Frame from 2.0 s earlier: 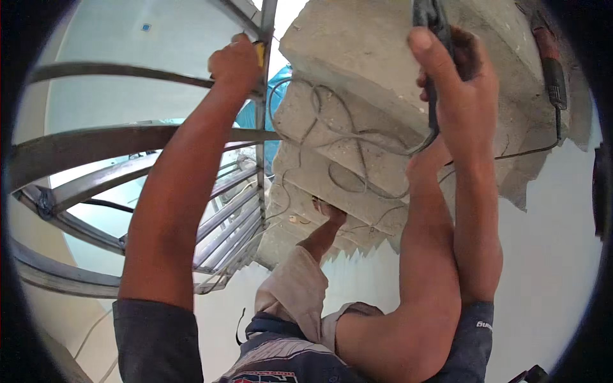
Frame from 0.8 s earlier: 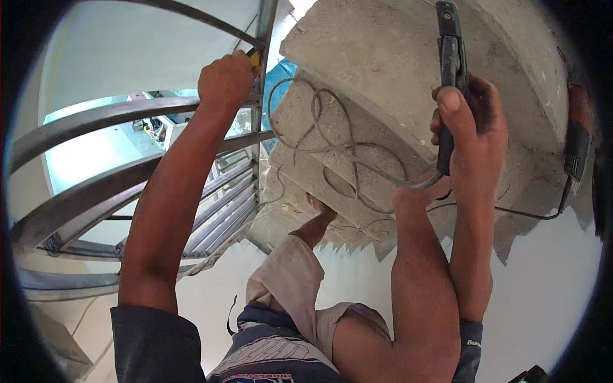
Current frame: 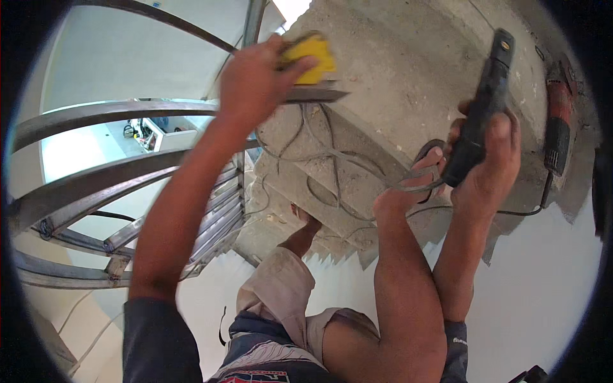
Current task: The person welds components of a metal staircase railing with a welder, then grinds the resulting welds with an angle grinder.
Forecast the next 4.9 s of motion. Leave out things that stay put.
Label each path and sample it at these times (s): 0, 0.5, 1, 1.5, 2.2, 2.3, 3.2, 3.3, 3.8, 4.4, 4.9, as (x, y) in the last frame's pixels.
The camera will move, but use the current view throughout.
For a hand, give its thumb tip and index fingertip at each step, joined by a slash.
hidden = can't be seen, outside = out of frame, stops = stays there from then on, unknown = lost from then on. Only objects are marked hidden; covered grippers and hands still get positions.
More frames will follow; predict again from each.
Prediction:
black welding electrode holder: (487, 103) (475, 137) (402, 168) (341, 158) (319, 182) (329, 188) (306, 166) (298, 153) (261, 101) (259, 93) (260, 93)
yellow welding magnet: (311, 57) (344, 43) stops
short square steel tube: (311, 95) (356, 60) stops
left hand: (314, 64)/(278, 54) (360, 79)/(336, 59) outside outside unknown
right hand: (494, 114)/(480, 102) (473, 149)/(478, 133) (366, 187)/(413, 165) (311, 184)/(352, 156) (297, 206)/(332, 182) (301, 204)/(336, 183) (282, 188)/(315, 167) (278, 175)/(307, 153) (270, 126)/(260, 104) (267, 120)/(259, 97) (260, 120)/(254, 97)

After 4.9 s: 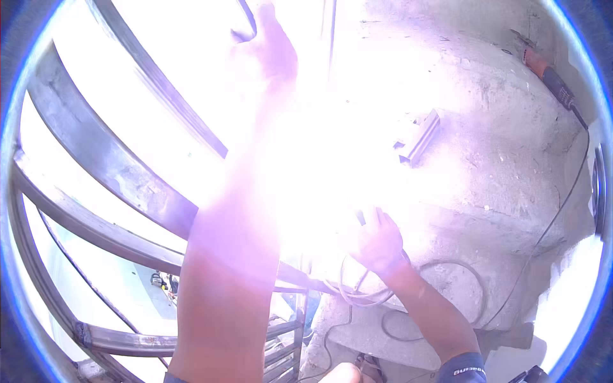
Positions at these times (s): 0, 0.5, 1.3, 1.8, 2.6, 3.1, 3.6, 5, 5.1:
left hand: (254, 8)/(257, 33) (285, 7)/(281, 30) (282, 8)/(273, 28) stops
right hand: (342, 238)/(341, 199) (350, 233)/(351, 195) (348, 234)/(351, 195) (346, 238)/(351, 198) (349, 234)/(352, 192) stops

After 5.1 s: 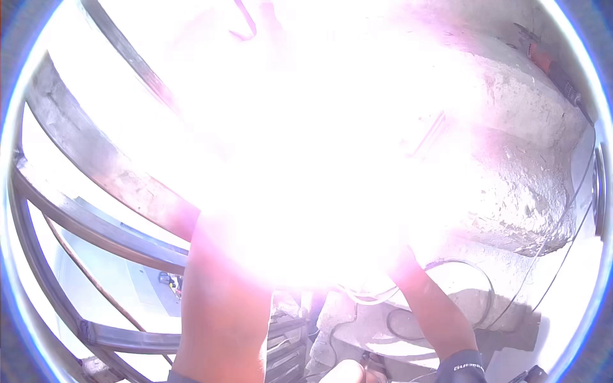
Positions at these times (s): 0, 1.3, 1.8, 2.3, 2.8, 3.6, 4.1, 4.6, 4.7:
black welding electrode holder: (342, 194) (345, 194) (341, 193) (341, 195) (342, 193) (343, 192) (355, 195) (343, 197) (340, 195)
right hand: (346, 231)/(349, 192) (345, 232)/(352, 191) (342, 230)/(349, 189) (341, 232)/(349, 192) (343, 230)/(350, 189) (341, 232)/(350, 190) (334, 234)/(355, 184) stops

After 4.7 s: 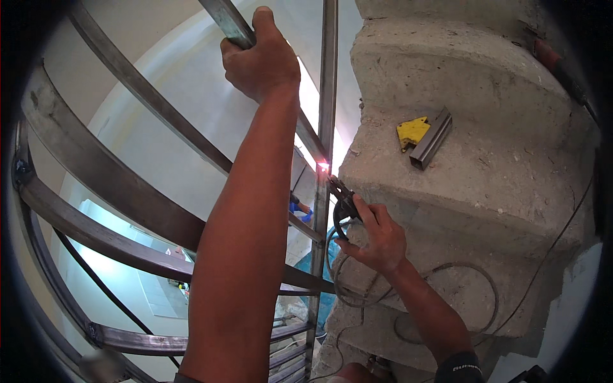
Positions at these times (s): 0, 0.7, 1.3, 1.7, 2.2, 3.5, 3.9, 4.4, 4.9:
black welding electrode holder: (348, 201) (347, 199) (348, 199) (347, 199) (350, 198) (349, 196) (386, 235) (439, 259) (500, 225)
left hand: (266, 10)/(260, 37) (263, 11)/(256, 40) (264, 12)/(259, 38) (264, 12)/(257, 40) (264, 11)/(257, 40) (264, 21)/(257, 42) (241, 27)/(225, 45) unknown
right hand: (341, 243)/(357, 197) (344, 237)/(357, 193) (342, 236)/(358, 193) (344, 234)/(357, 192) (340, 236)/(359, 193) (337, 233)/(357, 188) (360, 273)/(392, 226) (414, 282)/(439, 254) (476, 240)/(506, 215)

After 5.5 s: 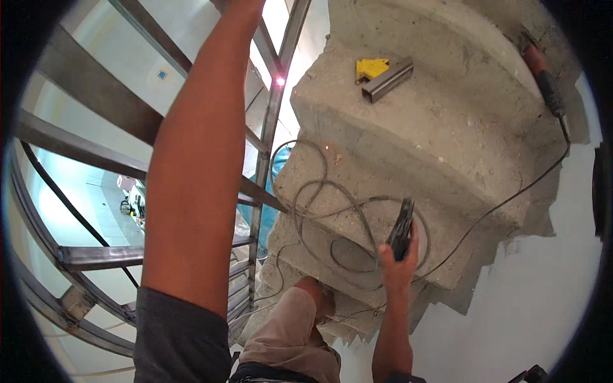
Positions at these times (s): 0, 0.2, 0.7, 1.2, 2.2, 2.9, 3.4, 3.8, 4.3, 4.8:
black welding electrode holder: (401, 231) (411, 249) (505, 307) hidden (466, 6) stops
yellow welding magnet: (371, 69) (371, 69) (371, 69) (371, 69) (371, 69) (384, 97) outside (291, 13) (297, 28) (294, 30)
short square steel tube: (387, 80) (387, 80) (387, 80) (387, 80) (387, 80) (395, 104) outside (268, 23) (271, 40) (271, 45)
left hand: outside outside outside outside outside (403, 96)/(363, 109) (311, 8)/(222, 1) (295, 25)/(263, 36) (294, 44)/(267, 54) (290, 51)/(260, 62)
right hand: (382, 243)/(414, 220) (392, 262)/(417, 239) (543, 286)/(508, 258) unknown

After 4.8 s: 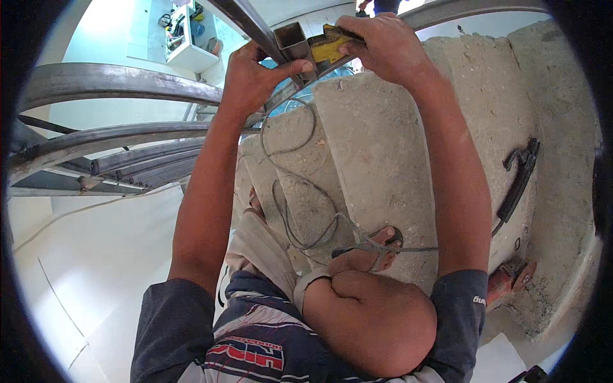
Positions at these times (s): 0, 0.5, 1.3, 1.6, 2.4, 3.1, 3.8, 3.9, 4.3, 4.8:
short square steel tube: (296, 51) (294, 51) (295, 49) (295, 49) (299, 53) (308, 64) stops
left hand: (307, 69)/(286, 51) (308, 66)/(287, 47) (308, 68)/(287, 50) (309, 69)/(288, 48) (306, 67)/(287, 51) (321, 162)/(294, 97) unknown
right hand: (351, 44)/(340, 24) (348, 48)/(335, 25) (349, 46)/(341, 30) (350, 47)/(347, 30) (350, 60)/(365, 13) (419, 144)/(434, 120) unknown

